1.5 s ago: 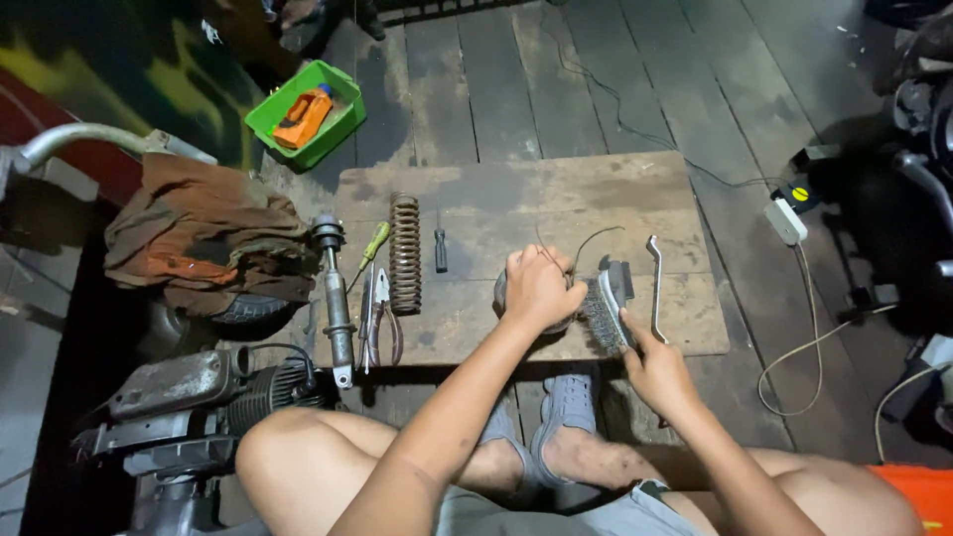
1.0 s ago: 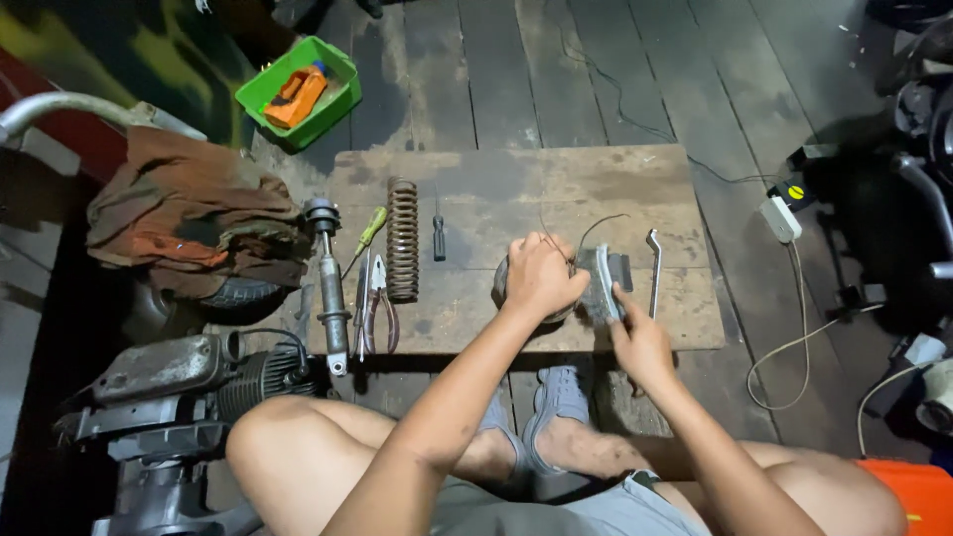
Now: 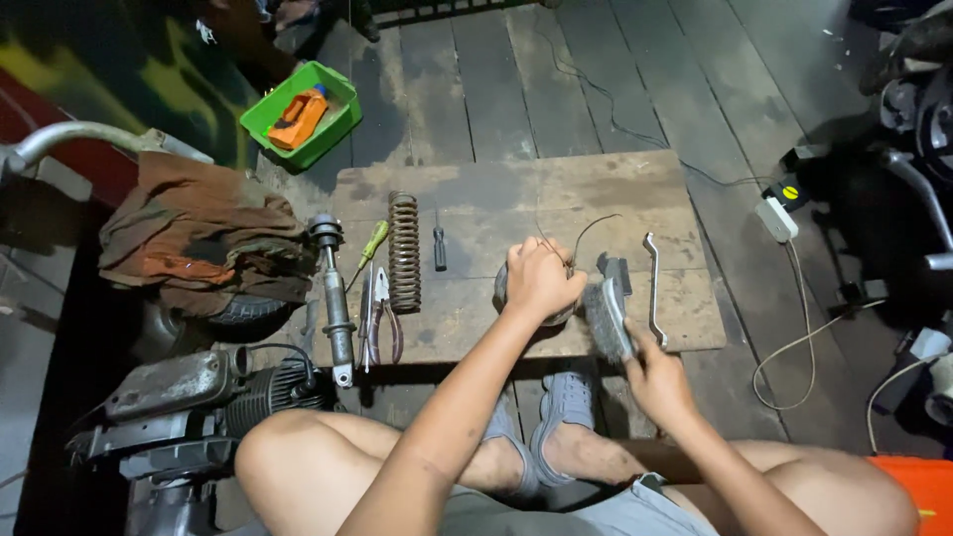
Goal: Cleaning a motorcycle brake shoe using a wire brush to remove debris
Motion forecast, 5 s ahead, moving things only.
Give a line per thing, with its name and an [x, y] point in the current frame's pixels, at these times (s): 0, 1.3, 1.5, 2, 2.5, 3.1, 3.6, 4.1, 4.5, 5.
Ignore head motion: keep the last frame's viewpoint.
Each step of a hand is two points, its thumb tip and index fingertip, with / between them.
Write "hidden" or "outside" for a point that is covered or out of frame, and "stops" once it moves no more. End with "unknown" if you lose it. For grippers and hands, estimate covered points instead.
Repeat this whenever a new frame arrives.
grey wire brush: [614, 323] [603, 292] [610, 303] [607, 297] [599, 296] [600, 299] [602, 306] [613, 313] [604, 298] [622, 322]
left hand: [576, 278]/[567, 272] [571, 270]/[561, 265] [572, 270]/[560, 266] [571, 280]/[561, 272] [575, 317]/[575, 294] stops
right hand: [628, 363]/[625, 325] [614, 326]/[610, 291] [627, 333]/[621, 301] [626, 331]/[618, 300] [615, 326]/[609, 294] [616, 334]/[611, 302] [625, 337]/[615, 304] [642, 334]/[626, 305] [615, 325]/[609, 298] [650, 346]/[631, 317]

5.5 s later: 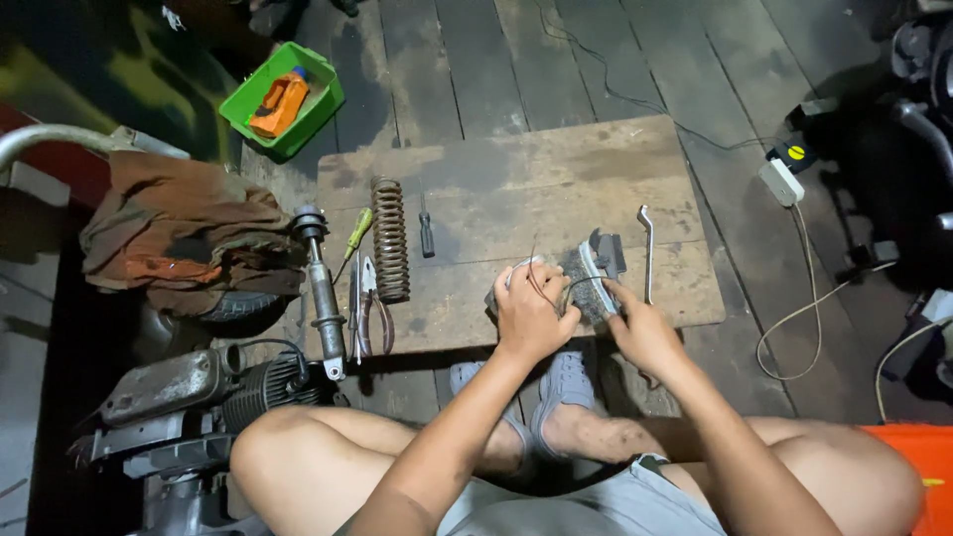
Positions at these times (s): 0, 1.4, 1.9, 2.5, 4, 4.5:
left hand: [566, 308]/[568, 285] [567, 284]/[559, 271] [567, 275]/[557, 265] stops
right hand: [610, 321]/[603, 286] [628, 313]/[617, 280] [612, 310]/[607, 278] [611, 306]/[605, 273] [618, 312]/[610, 278] [622, 314]/[613, 280]

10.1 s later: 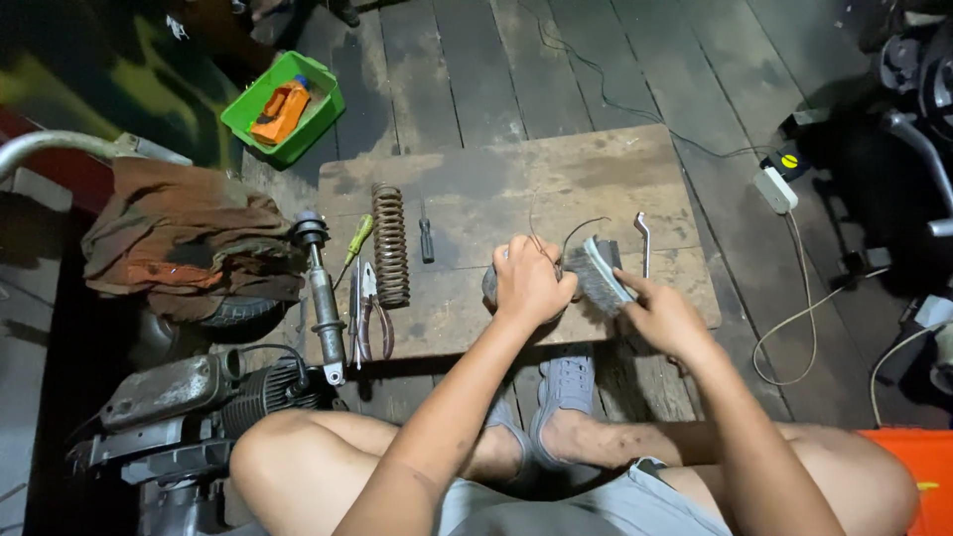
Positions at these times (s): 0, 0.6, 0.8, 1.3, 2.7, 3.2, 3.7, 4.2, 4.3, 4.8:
right hand: [628, 308]/[617, 275] [632, 317]/[617, 288] [617, 312]/[607, 284] [612, 317]/[604, 283] [621, 326]/[613, 296] [618, 330]/[608, 295] [626, 325]/[616, 289] [625, 323]/[613, 289] [617, 318]/[607, 283] [615, 316]/[606, 284]

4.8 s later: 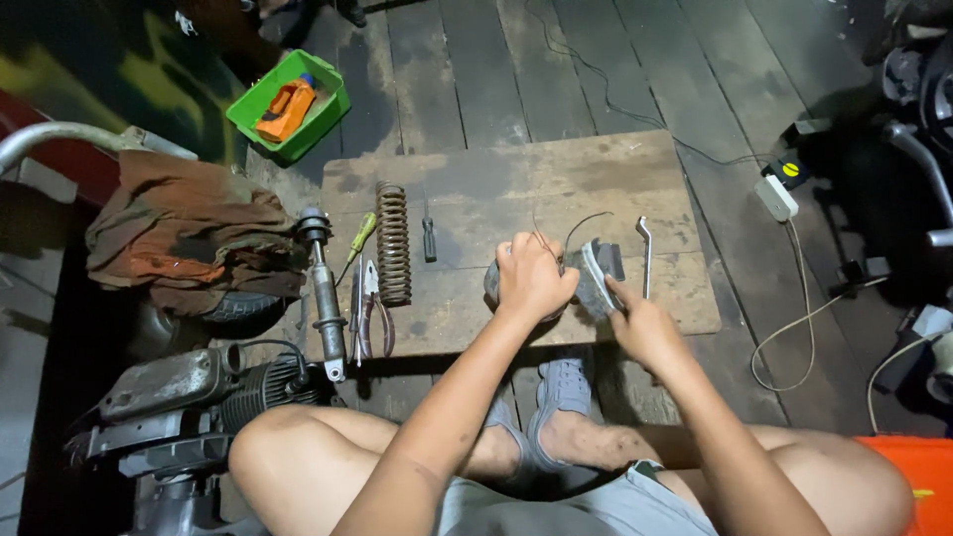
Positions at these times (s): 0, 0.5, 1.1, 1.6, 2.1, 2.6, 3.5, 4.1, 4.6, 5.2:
right hand: [615, 317]/[607, 285] [614, 317]/[606, 285] [613, 313]/[605, 280] [617, 314]/[608, 282] [625, 320]/[615, 287] [618, 333]/[611, 299] [629, 319]/[619, 287] [630, 328]/[618, 297] [624, 330]/[615, 298] [618, 320]/[611, 288]

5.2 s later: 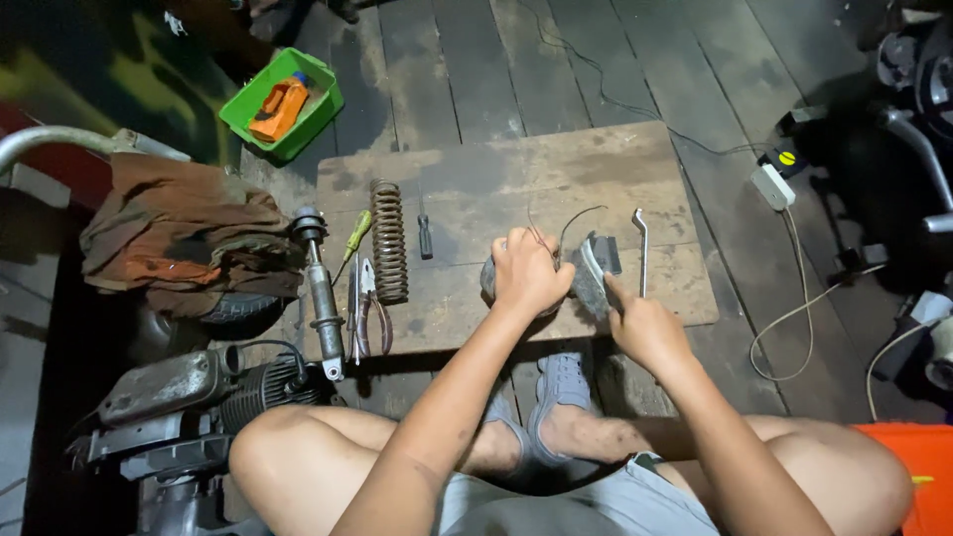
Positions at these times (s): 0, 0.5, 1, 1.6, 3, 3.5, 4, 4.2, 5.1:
grey wire brush: [594, 284] [591, 283] [589, 284] [589, 287] [591, 296] [595, 303] [571, 286] [562, 272] [600, 284]
round metal motorcycle part with wires: [520, 278] [518, 282] [520, 292] [521, 294] [530, 293] [531, 299] [525, 305] [529, 309] [540, 291]
left hand: [564, 270]/[551, 261] [563, 278]/[552, 267] [561, 301]/[557, 283] [559, 300]/[554, 285] [535, 278]/[533, 251] [543, 294]/[538, 264] [516, 300]/[514, 271] [526, 319]/[512, 284] [547, 289]/[554, 252]
right hand: [616, 316]/[609, 283] [610, 316]/[603, 283] [610, 319]/[600, 288] [609, 317]/[600, 284] [620, 330]/[608, 297] [631, 330]/[617, 302] [593, 326]/[586, 291] [584, 316]/[576, 275] [625, 326]/[617, 289]

